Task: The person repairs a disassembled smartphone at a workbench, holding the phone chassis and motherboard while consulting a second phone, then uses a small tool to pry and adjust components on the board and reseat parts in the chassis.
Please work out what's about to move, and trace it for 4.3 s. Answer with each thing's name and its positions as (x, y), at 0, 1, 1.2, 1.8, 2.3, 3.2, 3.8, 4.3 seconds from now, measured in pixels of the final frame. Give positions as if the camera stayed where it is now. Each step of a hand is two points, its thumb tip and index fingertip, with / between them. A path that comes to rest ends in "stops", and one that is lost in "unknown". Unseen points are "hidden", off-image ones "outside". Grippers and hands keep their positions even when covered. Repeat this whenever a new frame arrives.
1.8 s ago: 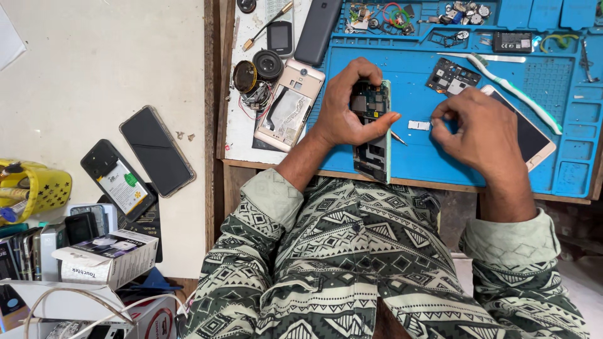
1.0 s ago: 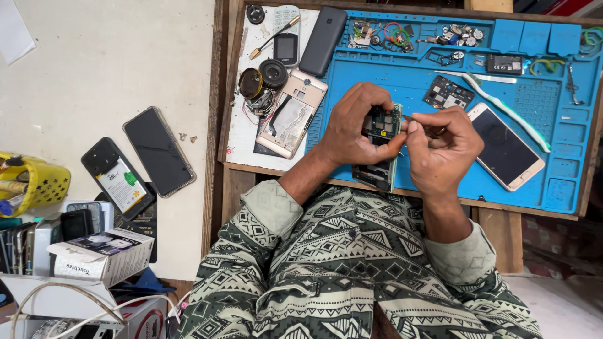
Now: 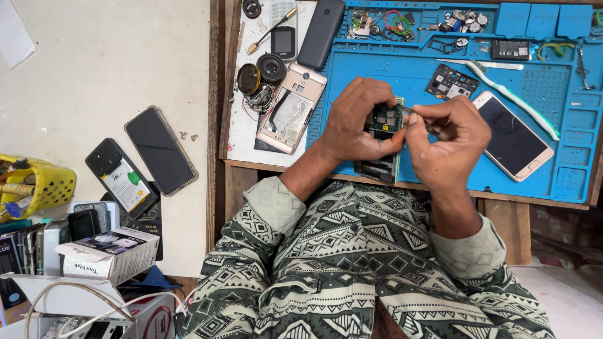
green-edged phone chassis with motherboard: (382, 139) (381, 143) (377, 144) (370, 145) (367, 144) (377, 144) stops
small metal pry blade: (411, 111) (408, 107) (401, 109) (411, 104) (414, 112) (419, 124) (426, 121) (409, 128)
left hand: (405, 125)/(392, 99) (404, 130)/(397, 101) (402, 139)/(391, 103) (395, 144)/(375, 103) (394, 145)/(373, 107) (410, 151)/(395, 102) (419, 137)/(393, 97) (408, 143)/(384, 101)
right hand: (414, 112)/(416, 113) (407, 113)/(411, 104) (400, 115)/(405, 108) (418, 107)/(417, 104) (434, 119)/(436, 110) (420, 125)/(425, 113) (424, 123)/(428, 112) (411, 127)/(415, 127)

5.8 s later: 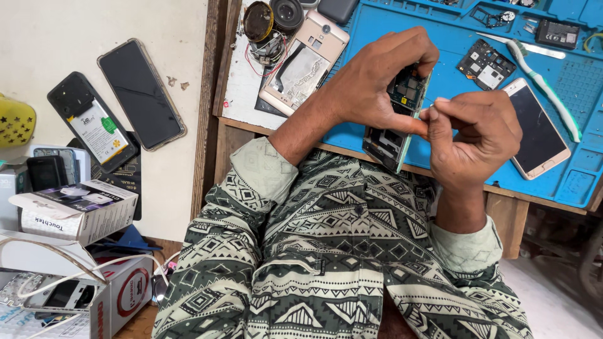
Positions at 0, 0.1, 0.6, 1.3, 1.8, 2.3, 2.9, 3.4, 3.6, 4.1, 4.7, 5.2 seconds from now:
small metal pry blade: (432, 107) (431, 107) (433, 108) (437, 104) (449, 102) (448, 101) (447, 104) (446, 103) (443, 104) (439, 104) (447, 100) (450, 98)
left hand: (430, 130)/(427, 71) (430, 129)/(427, 70) (433, 127)/(429, 71) (436, 121)/(431, 70) (443, 113)/(428, 69) (441, 112)/(435, 65) (439, 111)/(440, 68) (436, 115)/(434, 72) (430, 113)/(429, 69) (438, 121)/(434, 73) (440, 122)/(442, 73) (434, 127)/(433, 74)
right hand: (434, 103)/(440, 106) (434, 102)/(441, 104) (437, 104)/(446, 103) (440, 103)/(446, 104) (451, 101)/(456, 101) (447, 99)/(455, 95) (441, 103)/(456, 93) (441, 102)/(454, 98) (437, 105)/(450, 100) (439, 104)/(443, 115) (454, 97)/(457, 112) (459, 98)/(459, 108)

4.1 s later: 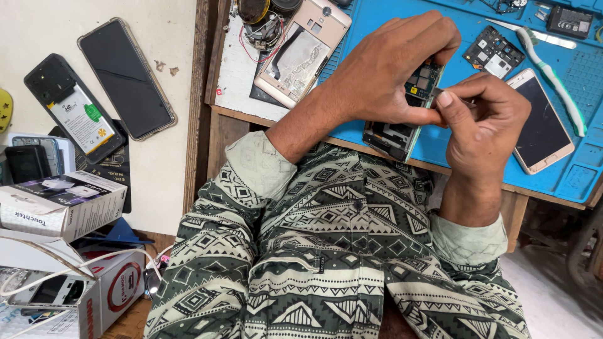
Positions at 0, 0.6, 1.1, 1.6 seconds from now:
green-edged phone chassis with motherboard: (405, 105) (405, 106) (403, 106) (388, 101)
small metal pry blade: (443, 91) (451, 88) (455, 85) hidden
left hand: (442, 110)/(440, 58) (444, 111)/(449, 58) (437, 116)/(440, 60) (410, 107)/(403, 54)
right hand: (443, 91)/(447, 104) (460, 85)/(461, 101) (465, 86)/(464, 97) (439, 67)/(453, 58)

